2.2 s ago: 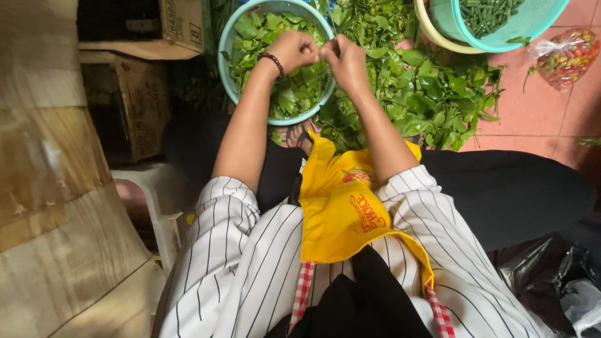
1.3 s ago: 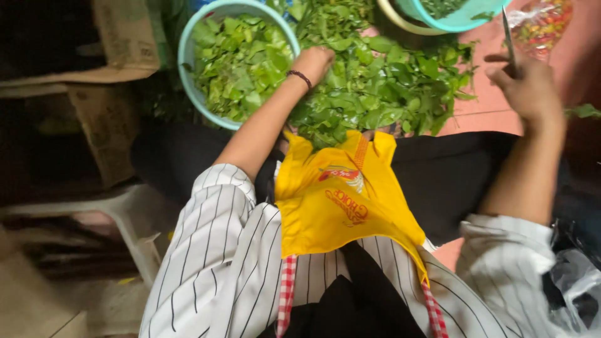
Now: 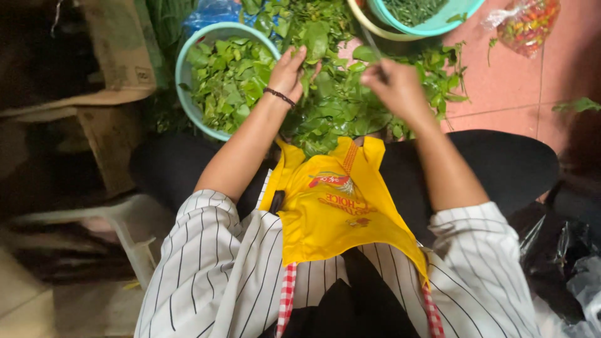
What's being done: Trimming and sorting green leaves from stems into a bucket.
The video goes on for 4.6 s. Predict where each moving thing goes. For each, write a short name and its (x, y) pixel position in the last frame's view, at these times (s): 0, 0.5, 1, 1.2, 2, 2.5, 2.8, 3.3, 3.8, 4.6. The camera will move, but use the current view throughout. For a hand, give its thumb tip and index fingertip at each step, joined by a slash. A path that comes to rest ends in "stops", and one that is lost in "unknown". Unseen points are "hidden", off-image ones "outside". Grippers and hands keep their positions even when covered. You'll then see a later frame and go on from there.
knife with white handle: (378, 61) (286, 81) (275, 48) (289, 51) (328, 49) (452, 69) (445, 82) (450, 85) (421, 85) (453, 73)
handful of green leaves: (314, 47) (233, 52) (231, 60) (233, 61) hidden hidden hidden hidden hidden hidden
left hand: (307, 49)/(309, 48) (216, 62)/(230, 60) (216, 57)/(230, 55) (225, 60)/(221, 56) (287, 51)/(289, 45) (321, 81)/(327, 77) (313, 58)/(311, 56) (323, 90)/(320, 91) (341, 97)/(343, 85) (369, 97)/(374, 90)
right hand: (363, 79)/(370, 76) (268, 92)/(271, 84) (254, 52)/(258, 51) (270, 50)/(272, 45) (311, 60)/(317, 58) (442, 89)/(444, 68) (434, 89)/(439, 74) (436, 89)/(443, 74) (411, 93)/(417, 81) (430, 73)/(433, 71)

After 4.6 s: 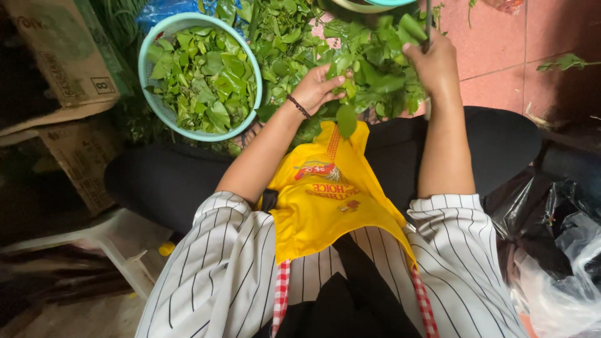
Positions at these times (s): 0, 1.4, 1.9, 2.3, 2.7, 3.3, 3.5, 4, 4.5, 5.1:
knife with white handle: (429, 39) (379, 60) (358, 65) (447, 44) (479, 24) (433, 35) (421, 45) (378, 65) (382, 87) (355, 102)
leafy green sprig: (368, 68) (351, 86) (338, 74) hidden hidden hidden hidden hidden hidden hidden
leafy green sprig: hidden hidden hidden hidden hidden hidden hidden (353, 75) (365, 95) (339, 113)
left hand: (344, 78)/(349, 70) (330, 64)/(335, 56) (342, 74)/(344, 68) (259, 62)/(258, 62) (286, 63)/(288, 60) (353, 52)/(349, 46) (343, 64)/(339, 57) (347, 64)/(342, 61) (373, 99)/(372, 100) (340, 112)/(343, 120)
right hand: (405, 44)/(408, 40) (362, 70)/(363, 69) (347, 71)/(359, 67) (426, 53)/(432, 50) (456, 35)/(460, 34) (419, 46)/(427, 39) (409, 57)/(416, 55) (363, 72)/(370, 74) (376, 99)/(372, 93) (350, 115)/(347, 114)

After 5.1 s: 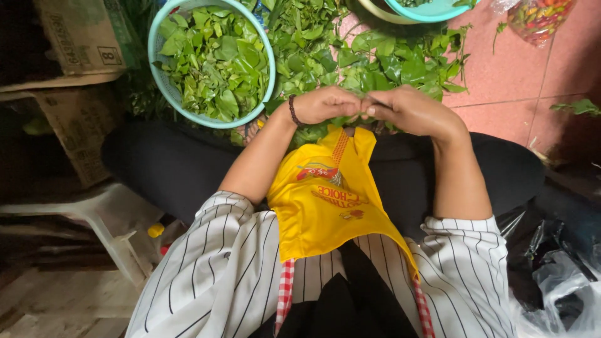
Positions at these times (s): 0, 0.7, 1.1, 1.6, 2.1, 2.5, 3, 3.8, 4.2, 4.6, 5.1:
knife with white handle: (376, 101) (444, 53) (429, 73) (413, 54) (361, 73) (352, 95) (354, 98) (407, 53) (403, 55) (397, 29) (379, 28)
leafy green sprig: (357, 111) (209, 35) hidden hidden hidden hidden hidden hidden hidden hidden hidden
leafy green sprig: hidden hidden hidden (375, 68) (351, 91) (332, 103) (333, 108) hidden hidden hidden hidden
bunch of leafy green stems: hidden hidden hidden hidden hidden hidden hidden hidden (330, 37) (349, 35) (347, 49)
left hand: (358, 110)/(358, 118) (246, 43)/(221, 20) (326, 67)/(328, 59) (372, 65)/(379, 66) (350, 95)/(344, 99) (327, 101)/(328, 101) (337, 103)/(335, 100) (284, 35)/(290, 34) (325, 34)/(320, 28) (340, 36)/(334, 17) (336, 42)/(344, 33)
right hand: (368, 114)/(365, 113) (436, 74)/(439, 56) (417, 81)/(422, 68) (390, 68)/(394, 62) (356, 82)/(370, 79) (343, 102)/(352, 99) (346, 105)/(348, 103) (399, 62)/(407, 59) (395, 63)/(404, 59) (377, 38)/(381, 35) (361, 41)/(359, 32)

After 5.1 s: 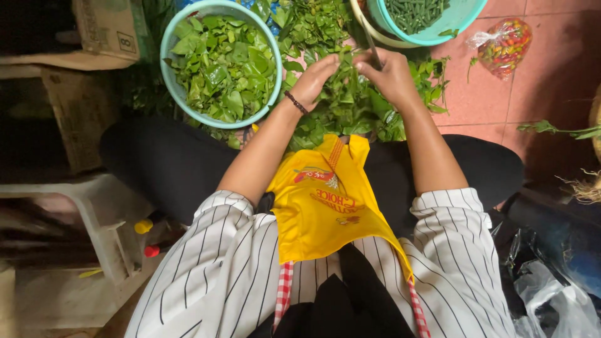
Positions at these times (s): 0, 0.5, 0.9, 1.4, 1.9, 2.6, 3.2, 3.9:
knife with white handle: (376, 56) (397, 52) (398, 55) (366, 64) (413, 57) (378, 70) (386, 59) (377, 74)
bunch of leafy green stems: (346, 73) (358, 73) (359, 74) (345, 76) (326, 69) (319, 70) (330, 70) (354, 81)
left hand: (336, 66)/(343, 59) (350, 81)/(357, 79) (347, 84)/(351, 71) (352, 80)/(357, 85) (313, 49)/(316, 56) (291, 49)/(300, 58) (308, 49)/(307, 52) (351, 81)/(359, 69)
right hand: (359, 67)/(357, 59) (374, 57)/(377, 58) (375, 61)/(377, 65) (351, 70)/(354, 69) (397, 48)/(398, 57) (367, 57)/(364, 63) (364, 71)/(364, 69) (363, 81)/(370, 79)

